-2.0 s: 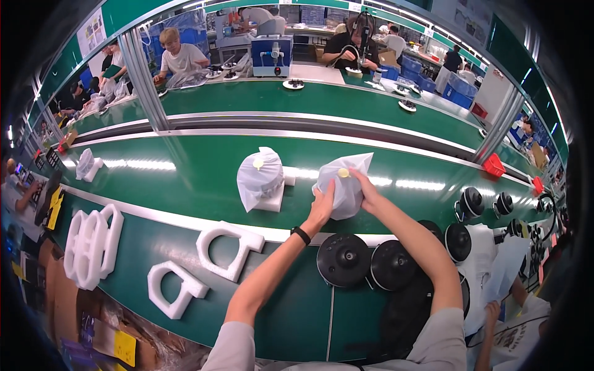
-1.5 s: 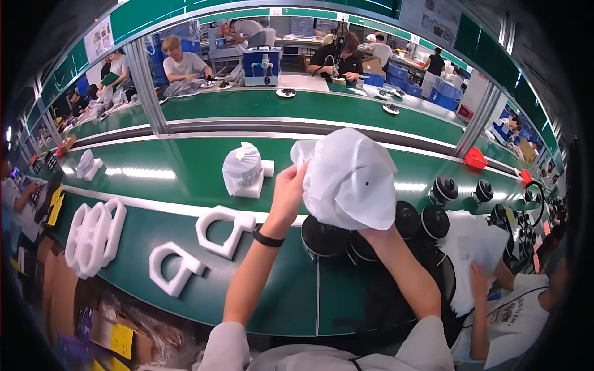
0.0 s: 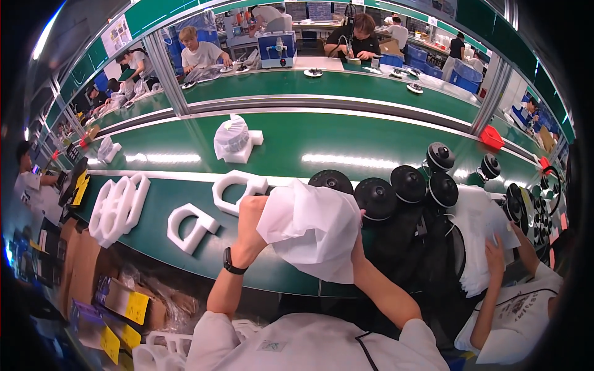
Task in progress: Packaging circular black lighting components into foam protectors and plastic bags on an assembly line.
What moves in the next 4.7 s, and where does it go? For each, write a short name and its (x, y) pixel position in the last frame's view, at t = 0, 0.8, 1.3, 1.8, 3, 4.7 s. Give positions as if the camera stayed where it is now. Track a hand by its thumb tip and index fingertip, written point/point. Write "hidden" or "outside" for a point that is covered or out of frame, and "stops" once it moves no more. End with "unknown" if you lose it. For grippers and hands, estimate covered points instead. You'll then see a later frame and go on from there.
round light in white plastic bag: (311, 230) (328, 214) (321, 221) (343, 233) (326, 226) (289, 209)
left hand: (293, 218)/(283, 210) (297, 192)/(295, 186) (318, 154)/(297, 162) (346, 201)/(348, 191) (273, 184)/(284, 190) (256, 191)/(259, 180)
right hand: (361, 207)/(320, 203) (386, 223)/(349, 203) (342, 224)/(306, 229) (312, 229)/(314, 203) (327, 275)/(363, 229) (332, 200)/(301, 208)

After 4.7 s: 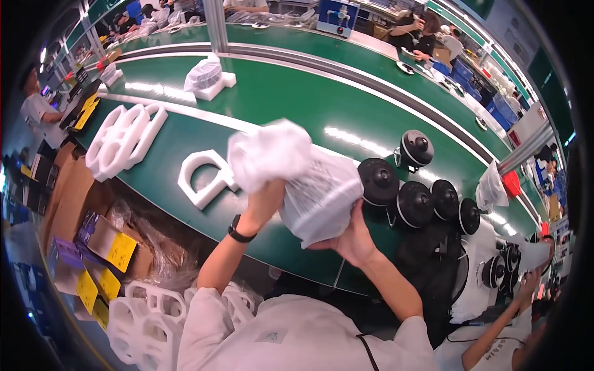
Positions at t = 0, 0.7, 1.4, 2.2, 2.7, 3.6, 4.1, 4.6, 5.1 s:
round light in white plastic bag: (311, 190) (272, 135) (297, 138) (269, 125) (265, 119) (263, 127) (279, 73) (279, 76) (284, 64)
white foam ring protector: (255, 144) (255, 144) (255, 144) (255, 144) (275, 157) (269, 157) (277, 103) (282, 90) (284, 78)
round black light: (416, 148) (416, 148) (416, 148) (416, 148) (416, 148) (416, 148) (416, 148) (354, 99) (498, 186)
left hand: (281, 161)/(286, 149) (263, 120)/(253, 106) (269, 143)/(275, 134) (246, 145)/(248, 146) (287, 180)/(254, 147) (258, 121)/(244, 130) (263, 86)/(247, 95) (260, 81)/(241, 89) (308, 126)/(290, 122)
right hand: (360, 195)/(321, 190) (341, 138)/(312, 135) (313, 131)/(318, 140) (256, 152)/(281, 115) (270, 144)/(275, 107) (260, 137)/(284, 116) (271, 90)/(286, 68) (326, 127)/(326, 89) (489, 201)/(512, 167)

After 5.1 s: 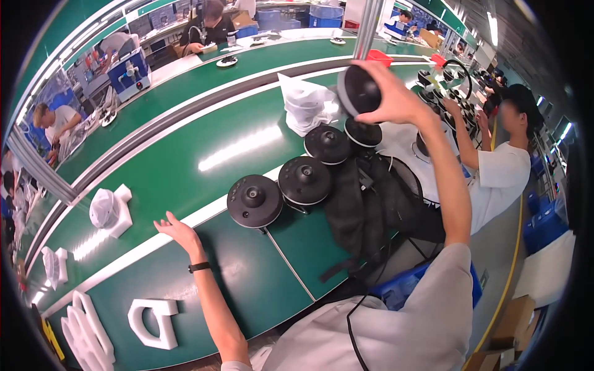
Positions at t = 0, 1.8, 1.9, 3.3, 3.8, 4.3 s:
round light in white plastic bag: (306, 104) (273, 120) (270, 119) (214, 130) (257, 249) (333, 259)
round black light: (360, 90) hidden hidden hidden (421, 128) (421, 128)
left hand: (165, 212)/(155, 220) (193, 211)/(176, 212) (193, 210)/(175, 211) (185, 199)/(167, 193) (200, 234)/(173, 205) (285, 261)/(287, 241)
right hand: (363, 115)/(357, 62) (282, 100)/(272, 113) (281, 99)/(270, 111) (260, 85)/(224, 97) (271, 146)/(228, 141) (328, 200)/(281, 211)

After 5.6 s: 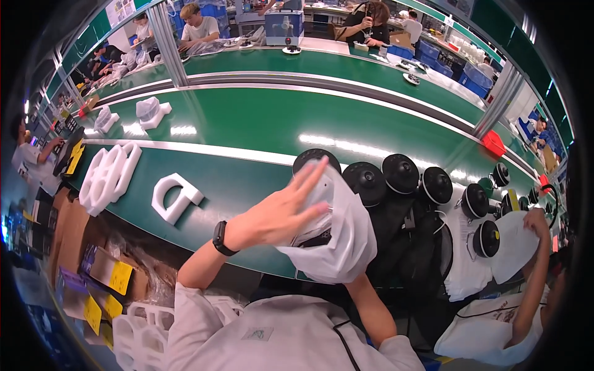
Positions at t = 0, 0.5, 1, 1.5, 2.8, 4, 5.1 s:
round light in white plastic bag: (332, 227) (316, 222) (317, 216) (309, 223) (322, 239) (364, 200) (363, 212)
left hand: (328, 212)/(319, 159) (289, 173)/(290, 180) (320, 245)/(324, 195) (331, 167)/(343, 174) (330, 231)/(337, 201) (379, 182)/(392, 161) (374, 209)/(386, 174)
right hand: (324, 239)/(336, 204) (334, 237)/(334, 211) (344, 217)/(319, 202) (332, 213)/(284, 213) (295, 225)/(292, 211) (393, 228)/(361, 203) (398, 214)/(366, 192)

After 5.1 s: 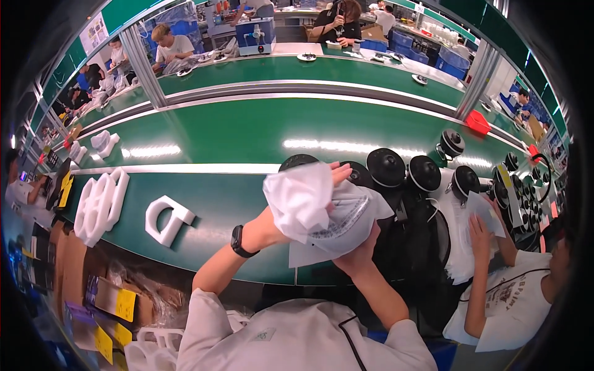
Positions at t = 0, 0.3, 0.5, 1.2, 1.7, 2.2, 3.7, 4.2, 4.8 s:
round light in white plastic bag: (332, 215) (342, 213) (309, 214) (152, 207) (146, 202) (153, 198) (237, 106) stops
white foam ring protector: (169, 220) (169, 220) (169, 220) (169, 220) (160, 229) (174, 215) (244, 120) stops
left hand: (334, 213)/(348, 172) (336, 236)/(332, 180) (284, 222)/(276, 204) (151, 196)/(160, 190) (135, 209)/(145, 217) (144, 209)/(158, 201) (259, 139)/(231, 123) (235, 166)/(216, 156) (231, 164)/(211, 155)
right hand: (375, 212)/(337, 193) (368, 215)/(338, 196) (329, 235)/(322, 203) (166, 226)/(148, 185) (150, 222)/(152, 187) (159, 218)/(155, 183) (133, 222)/(114, 205) (278, 310)/(250, 293) (426, 334)/(451, 290)

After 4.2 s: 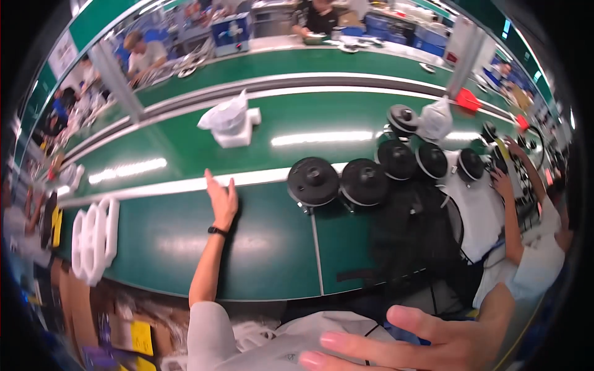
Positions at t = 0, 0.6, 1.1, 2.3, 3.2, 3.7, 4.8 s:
round black light: (402, 119) (402, 119) (402, 119) (371, 181) (357, 218) stops
stack of white foam protectors: (95, 238) (95, 238) (95, 238) (95, 238) (95, 238) (95, 238) (103, 212)
round light in white plastic bag: (435, 121) (435, 121) (435, 121) (435, 121) (435, 121) (376, 119) (372, 120)
left hand: (231, 180)/(208, 171) (225, 177)/(202, 171) (235, 187)/(214, 178) (237, 187)/(215, 179) (235, 193)/(215, 184) (230, 190)/(216, 180) (133, 222)/(116, 205)
right hand: outside (464, 337)/(487, 298) (384, 122)/(404, 95) (371, 218)/(381, 145) (387, 139)/(405, 116) (387, 101)/(381, 108) (389, 83)/(392, 65)

